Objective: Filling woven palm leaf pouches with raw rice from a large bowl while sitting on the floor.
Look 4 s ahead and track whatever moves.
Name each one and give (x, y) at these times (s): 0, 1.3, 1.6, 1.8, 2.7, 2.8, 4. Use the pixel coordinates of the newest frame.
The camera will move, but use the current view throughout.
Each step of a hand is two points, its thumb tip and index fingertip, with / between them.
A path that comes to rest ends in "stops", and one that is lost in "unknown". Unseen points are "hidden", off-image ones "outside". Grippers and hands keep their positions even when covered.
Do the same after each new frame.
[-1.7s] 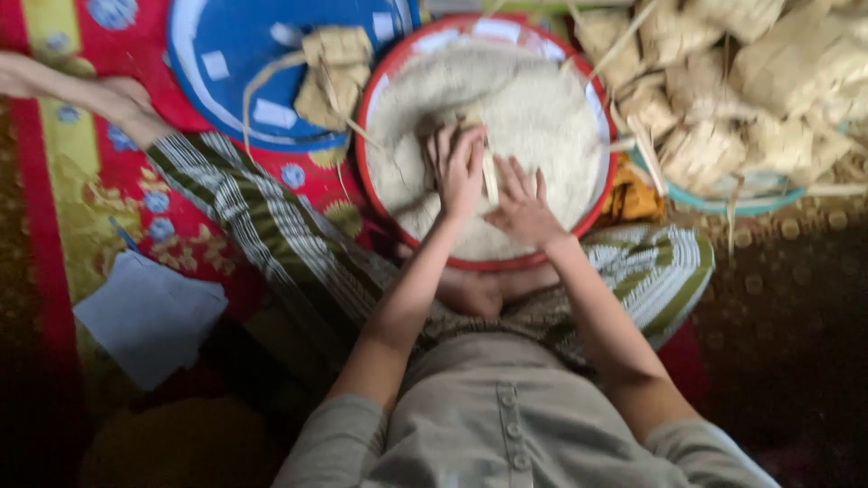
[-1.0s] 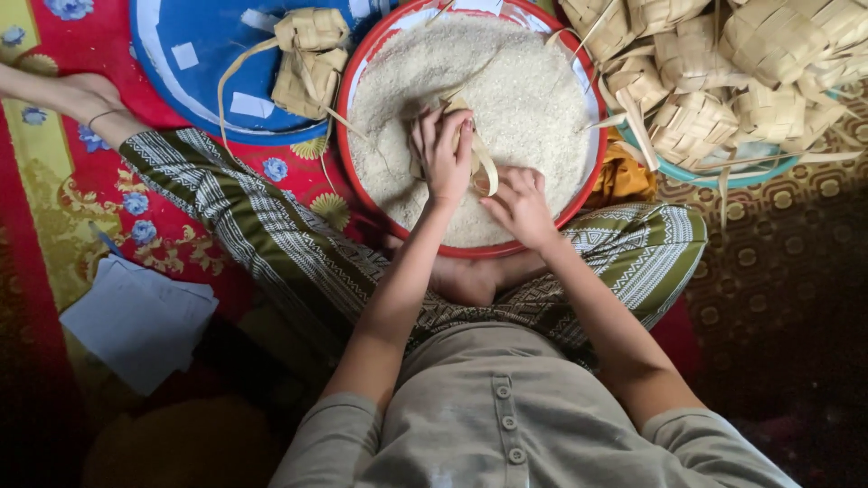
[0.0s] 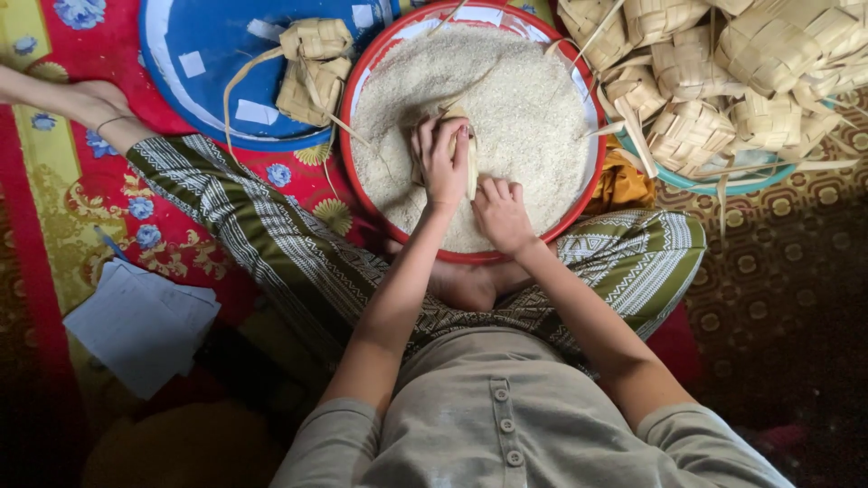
left hand: (465, 129)/(465, 123) (471, 144)/(481, 137) (491, 158)/(479, 137) (489, 154)/(479, 130) (476, 144)/(479, 136) (474, 142)/(486, 138) (486, 158)/(479, 137)
right hand: (474, 206)/(479, 202) (465, 207)/(464, 184) (480, 188)/(475, 182) (505, 136)/(516, 133) (528, 88)/(504, 108) (490, 107)/(479, 108) (523, 124)/(517, 118)

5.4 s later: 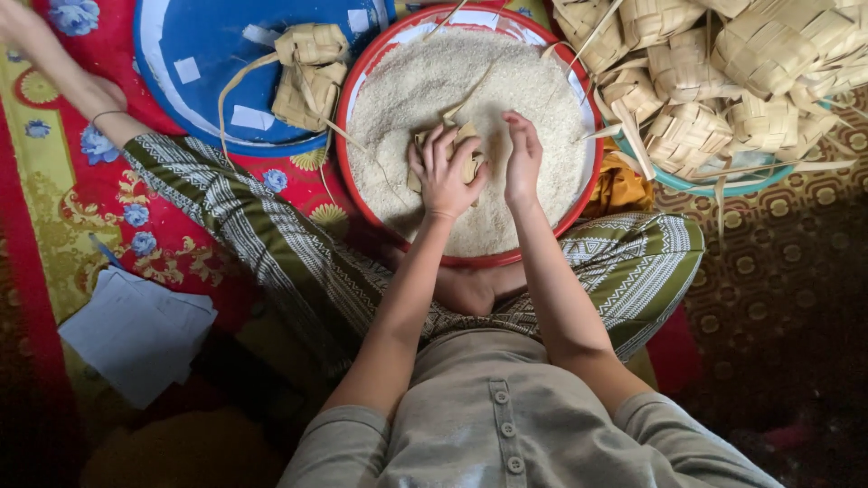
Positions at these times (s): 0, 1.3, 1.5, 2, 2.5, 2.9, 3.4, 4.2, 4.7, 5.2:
right hand: (517, 122)/(503, 114) (521, 136)/(515, 124) (518, 116)/(498, 107) (504, 130)/(490, 125) (509, 101)/(483, 117) (510, 117)/(495, 113) (494, 107)/(473, 122) (495, 100)/(473, 113) (531, 108)/(517, 114) (501, 121)/(482, 116)

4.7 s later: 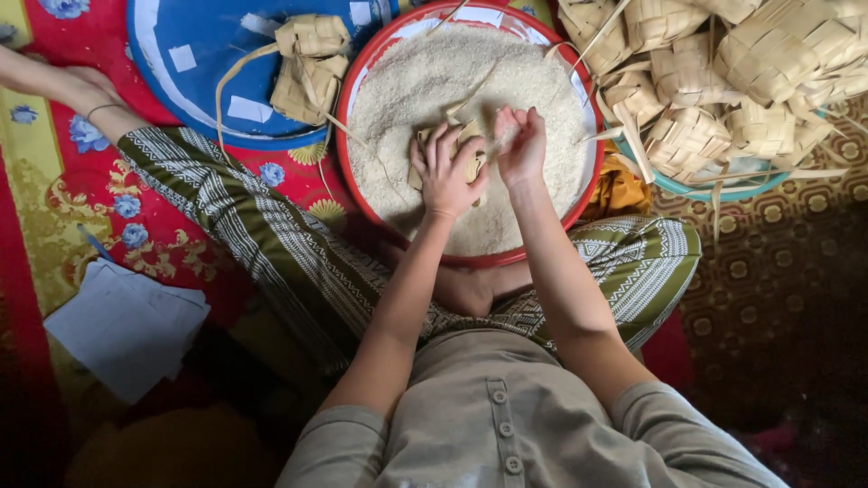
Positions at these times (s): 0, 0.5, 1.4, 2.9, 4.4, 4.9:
right hand: (531, 107)/(516, 113) (501, 119)/(482, 113) (533, 119)/(519, 117) (554, 155)/(561, 141) (522, 92)/(492, 109) (534, 118)/(521, 116)

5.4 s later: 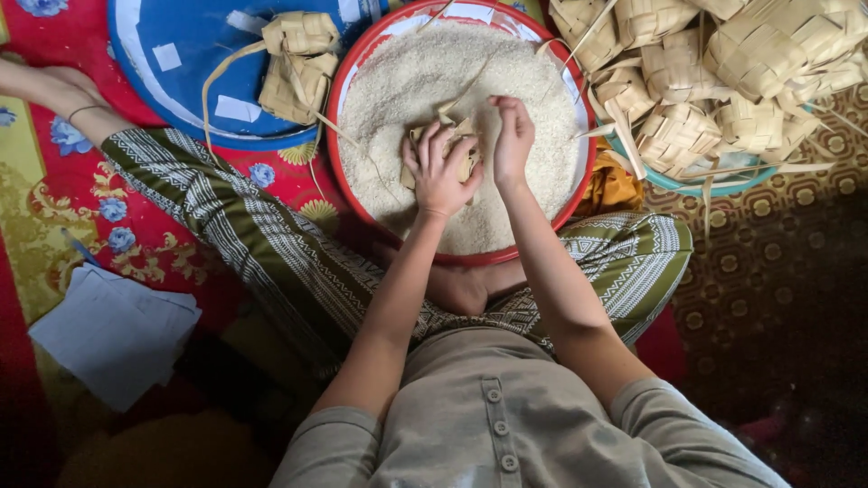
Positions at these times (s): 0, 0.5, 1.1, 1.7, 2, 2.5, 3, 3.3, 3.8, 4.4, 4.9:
right hand: (504, 103)/(489, 103) (506, 103)/(477, 110) (520, 107)/(503, 107) (518, 119)/(504, 114) (485, 116)/(464, 123) (537, 124)/(505, 110) (499, 115)/(477, 110) (530, 114)/(502, 107) (522, 123)/(507, 115) (498, 118)/(493, 111) (500, 113)/(489, 107)

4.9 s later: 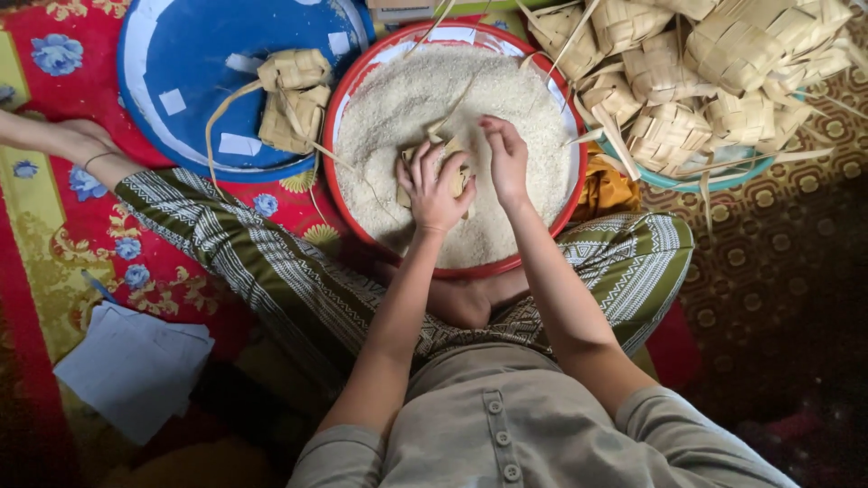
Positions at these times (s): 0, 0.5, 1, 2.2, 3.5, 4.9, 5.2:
woven palm leaf pouch: (434, 175) (436, 173) (434, 170) (436, 171) (456, 151) (440, 172) (438, 172)
left hand: (471, 175)/(466, 156) (472, 175)/(464, 156) (470, 173)/(465, 155) (471, 175)/(467, 156) (458, 115)/(449, 106) (481, 174)/(461, 154) (480, 174)/(459, 155)
right hand: (490, 127)/(478, 122) (492, 118)/(464, 126) (512, 130)/(500, 123) (495, 123)/(485, 126) (461, 173)/(475, 138) (461, 207)/(472, 180) (459, 207)/(472, 178)

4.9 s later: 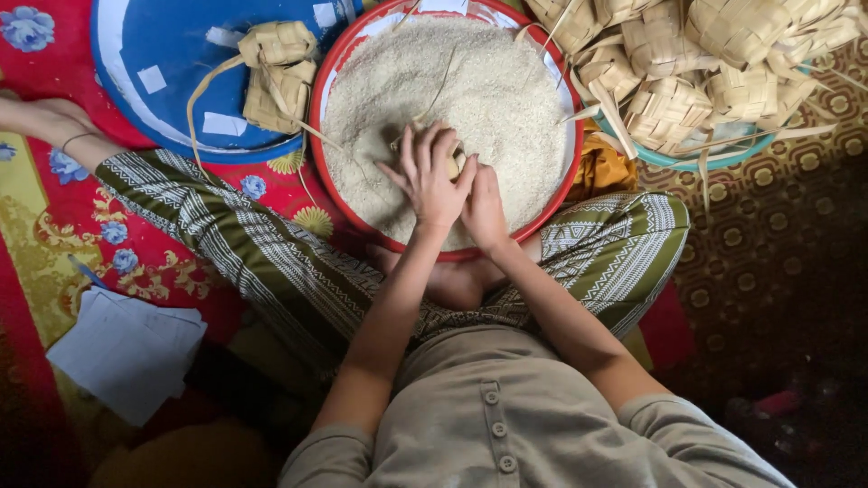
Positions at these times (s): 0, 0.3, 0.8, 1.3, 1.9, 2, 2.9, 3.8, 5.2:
right hand: (455, 189)/(465, 162) (452, 190)/(466, 160) (451, 188)/(463, 161) (452, 198)/(459, 159) (510, 111)/(497, 111) (517, 99)/(496, 111) (503, 101)/(482, 116) (485, 103)/(469, 111) (501, 106)/(475, 116)

